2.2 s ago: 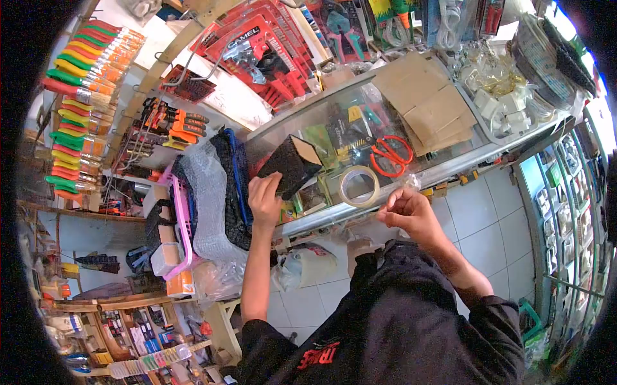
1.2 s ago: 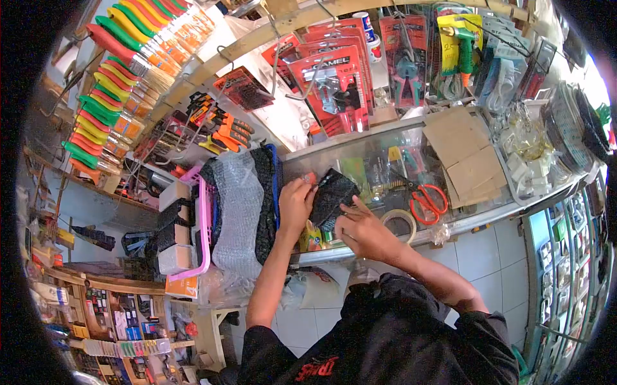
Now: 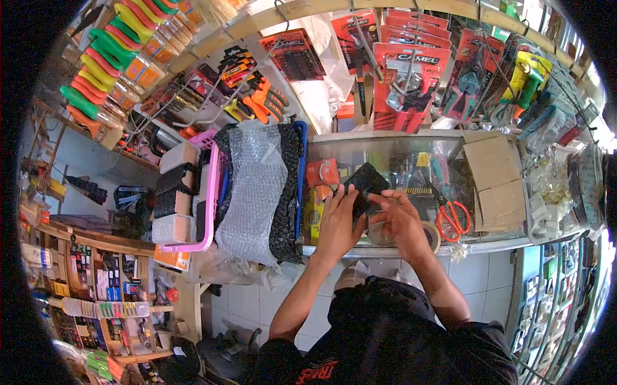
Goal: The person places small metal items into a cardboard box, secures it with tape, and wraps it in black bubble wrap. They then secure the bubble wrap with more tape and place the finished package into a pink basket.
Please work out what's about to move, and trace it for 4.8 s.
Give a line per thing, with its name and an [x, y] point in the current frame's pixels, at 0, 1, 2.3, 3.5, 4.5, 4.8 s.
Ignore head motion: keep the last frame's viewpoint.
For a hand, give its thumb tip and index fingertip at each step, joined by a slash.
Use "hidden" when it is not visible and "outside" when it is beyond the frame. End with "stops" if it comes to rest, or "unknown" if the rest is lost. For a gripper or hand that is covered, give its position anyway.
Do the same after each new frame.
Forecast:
black bubble-wrapped box: [365, 190] [365, 192] [368, 192] [373, 203] [511, 254] [499, 238]
left hand: [362, 216]/[354, 189] [360, 218]/[353, 188] [363, 216]/[364, 200] [374, 214]/[360, 176] [491, 260]/[486, 236] [475, 246]/[482, 226]
right hand: [387, 204]/[384, 195] [391, 192]/[371, 192] [431, 228]/[412, 221] [494, 283]/[488, 277] [526, 290]/[538, 251] [523, 273]/[528, 228]

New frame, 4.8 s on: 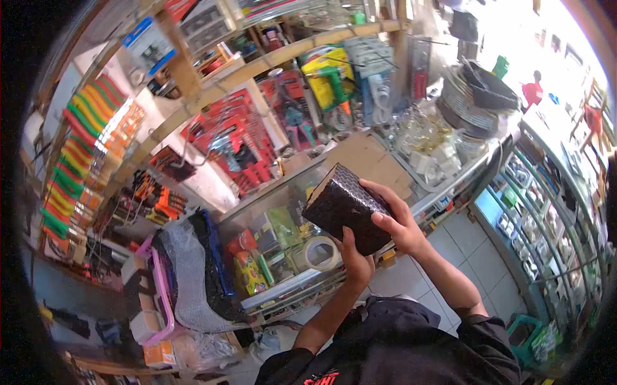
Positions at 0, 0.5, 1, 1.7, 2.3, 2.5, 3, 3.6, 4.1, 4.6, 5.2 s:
black bubble-wrapped box: [348, 209] [228, 245] [173, 289] [156, 290] [124, 282] [127, 293] [144, 311] [151, 320] [149, 322] [154, 320] [153, 317]
left hand: [338, 228]/[345, 211] [230, 263]/[228, 251] [168, 297]/[162, 290] [153, 300]/[146, 295] [129, 307]/[127, 306] [144, 320]/[138, 321] [152, 329]/[142, 324] [149, 325]/[142, 322] stops
right hand: [374, 219]/[364, 184] [233, 248]/[223, 221] [177, 285]/[173, 268] [153, 288]/[152, 269] [123, 285]/[120, 264] [125, 297]/[119, 277] [151, 319]/[133, 301] [160, 327]/[144, 315] [150, 334]/[139, 318] [155, 335]/[145, 319] [184, 248]/[186, 233]

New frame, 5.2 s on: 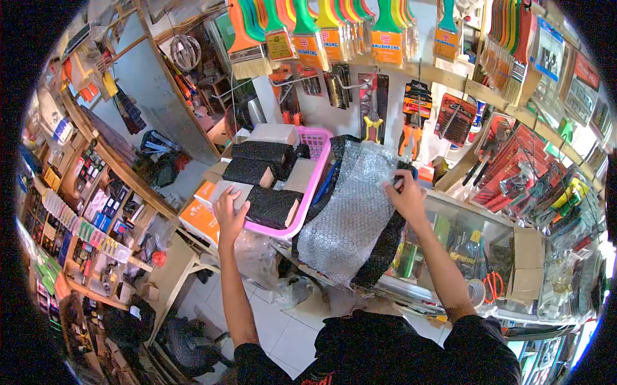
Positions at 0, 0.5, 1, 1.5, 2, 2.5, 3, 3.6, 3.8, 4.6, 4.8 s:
clear bubble wrap sheet: [349, 210] [354, 212] [375, 214] [377, 217] [392, 237] [426, 259] [431, 245] [415, 240] [427, 241] stops
left hand: [247, 204]/[238, 192] [247, 204]/[238, 193] [246, 203]/[237, 192] [254, 196]/[244, 185] [373, 207]/[370, 192] [375, 213]/[367, 194] [377, 213]/[369, 197] [377, 226]/[368, 212] [403, 248]/[406, 226] [510, 291]/[516, 277] [521, 264]/[523, 247]
right hand: [384, 185]/[395, 175] [402, 184]/[402, 181] [429, 199]/[422, 200] [426, 207]/[418, 210] [428, 221]/[422, 220] [451, 249]/[445, 247] [458, 218]/[458, 220] [441, 205]/[451, 200] [459, 227]/[469, 216] [533, 294]/[527, 291] [529, 286]/[525, 287]

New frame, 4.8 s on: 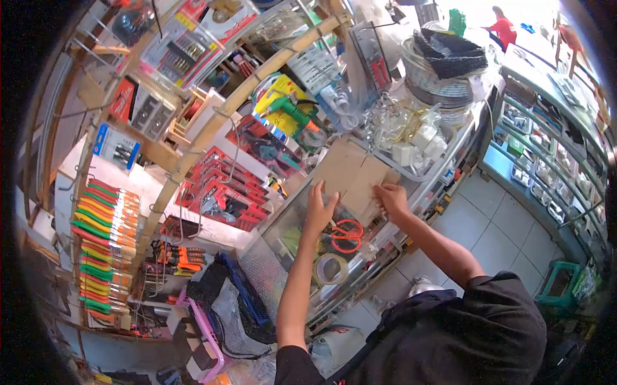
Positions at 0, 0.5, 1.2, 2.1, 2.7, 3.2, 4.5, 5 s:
small brown cardboard box: [359, 185] [382, 202] [386, 269] [390, 274] [352, 300] [272, 303] [267, 278] [267, 278]
roll of clear tape: [331, 269] [331, 269] [331, 269] [331, 269] [331, 269] [331, 269] [358, 300] [359, 298]
left hand: [337, 196]/[323, 183] [361, 218]/[341, 192] [387, 302]/[350, 275] [398, 301]/[373, 281] [364, 324]/[336, 307] [281, 321]/[254, 315] [334, 306]/[334, 282] [337, 292]/[339, 283]
right hand: [374, 185]/[373, 190] [425, 214]/[419, 210] [416, 240]/[399, 233] [405, 262]/[403, 238] [368, 285]/[362, 283] [340, 268]/[341, 258] [368, 309]/[365, 294] [354, 326]/[372, 314]

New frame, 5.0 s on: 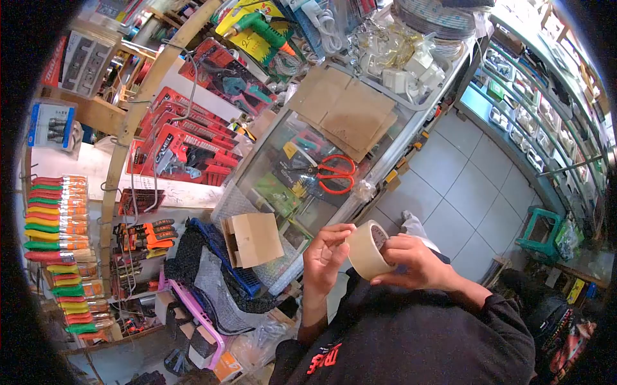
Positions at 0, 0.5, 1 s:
roll of clear tape: [370, 249] [370, 250] [360, 261]
left hand: [347, 246]/[347, 234] [347, 248]/[344, 246] [333, 252]/[331, 252]
right hand: [375, 285]/[394, 267] [373, 287]/[392, 270] [367, 293]/[379, 277]

